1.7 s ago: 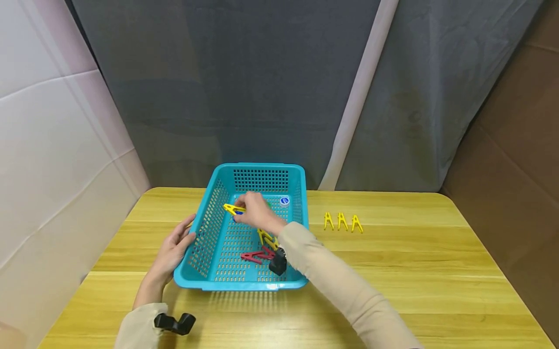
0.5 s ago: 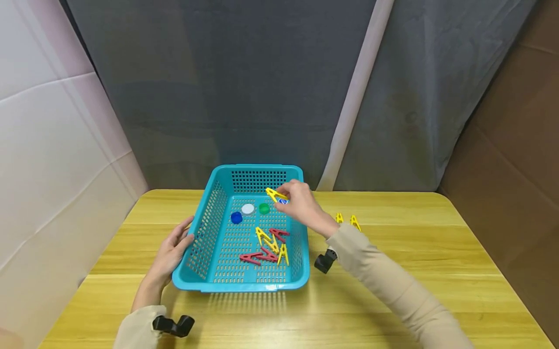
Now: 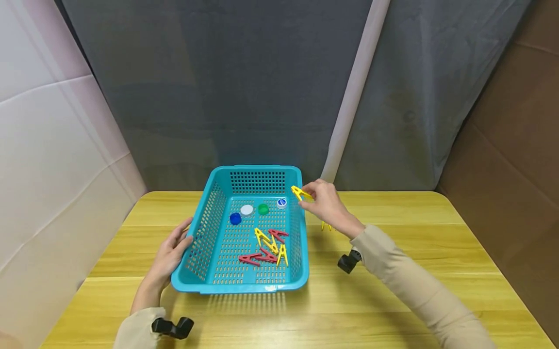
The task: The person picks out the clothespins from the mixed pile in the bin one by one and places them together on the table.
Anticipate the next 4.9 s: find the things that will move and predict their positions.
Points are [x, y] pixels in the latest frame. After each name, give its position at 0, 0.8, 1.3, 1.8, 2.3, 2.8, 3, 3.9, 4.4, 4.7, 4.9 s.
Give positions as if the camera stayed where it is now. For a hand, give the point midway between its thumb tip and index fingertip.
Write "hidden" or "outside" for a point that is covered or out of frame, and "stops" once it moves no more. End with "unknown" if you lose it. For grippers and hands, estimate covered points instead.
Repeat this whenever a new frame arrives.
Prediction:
yellow clothespin: [301, 194] [344, 200] [364, 205] [370, 213] [370, 219] stops
right hand: [289, 197] [330, 203] [349, 207] [357, 213] [357, 220] [355, 224] [355, 224] [325, 199] [296, 190] [276, 187] [264, 185]

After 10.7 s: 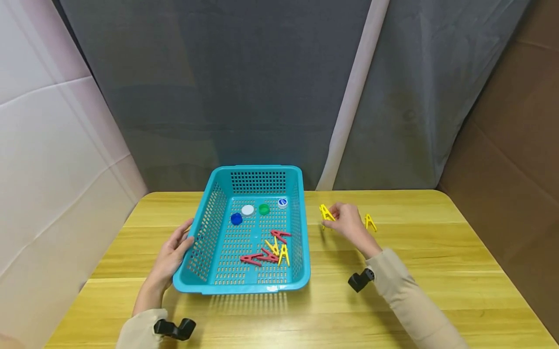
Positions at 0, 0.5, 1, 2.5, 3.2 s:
yellow clothespin: [327, 213] [331, 230] [329, 238] [329, 242] hidden
right hand: [313, 217] [318, 235] [317, 245] [291, 199] [257, 193]

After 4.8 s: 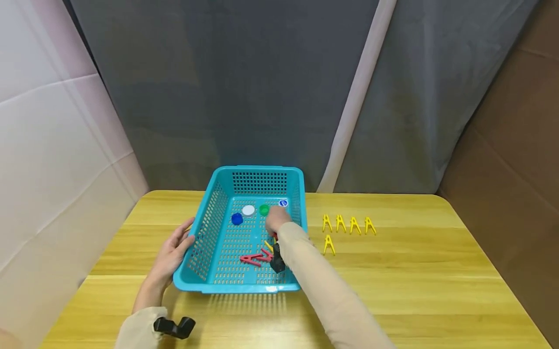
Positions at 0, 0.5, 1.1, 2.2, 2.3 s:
red clothespin: [275, 237] [267, 235] [266, 233] [256, 213] [257, 211]
right hand: [262, 229] [252, 223] [252, 225] [248, 220] [249, 218]

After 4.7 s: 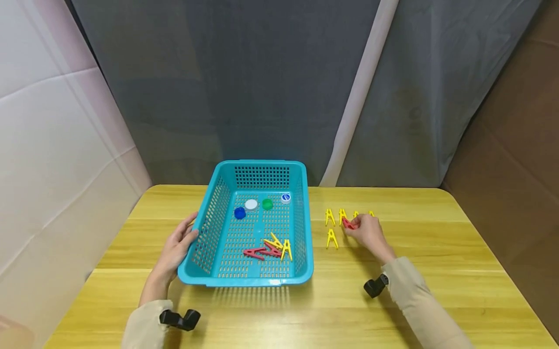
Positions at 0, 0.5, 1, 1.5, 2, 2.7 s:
red clothespin: [349, 224] [348, 234] [346, 234] [346, 239] hidden hidden
right hand: [336, 229] [334, 239] [333, 237] [321, 210] [282, 194] [250, 209]

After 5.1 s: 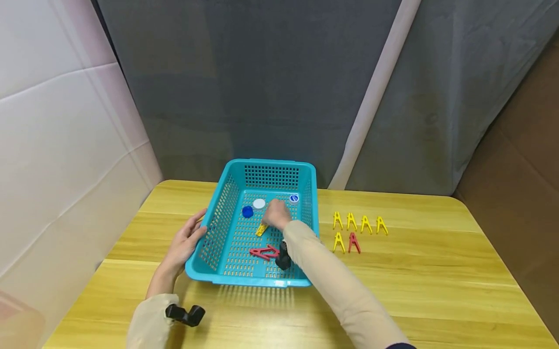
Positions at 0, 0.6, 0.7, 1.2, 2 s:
yellow clothespin: [262, 229] [263, 231] [263, 230] [258, 222] [271, 205]
right hand: [255, 219] [256, 223] [257, 225] [255, 222] [262, 208]

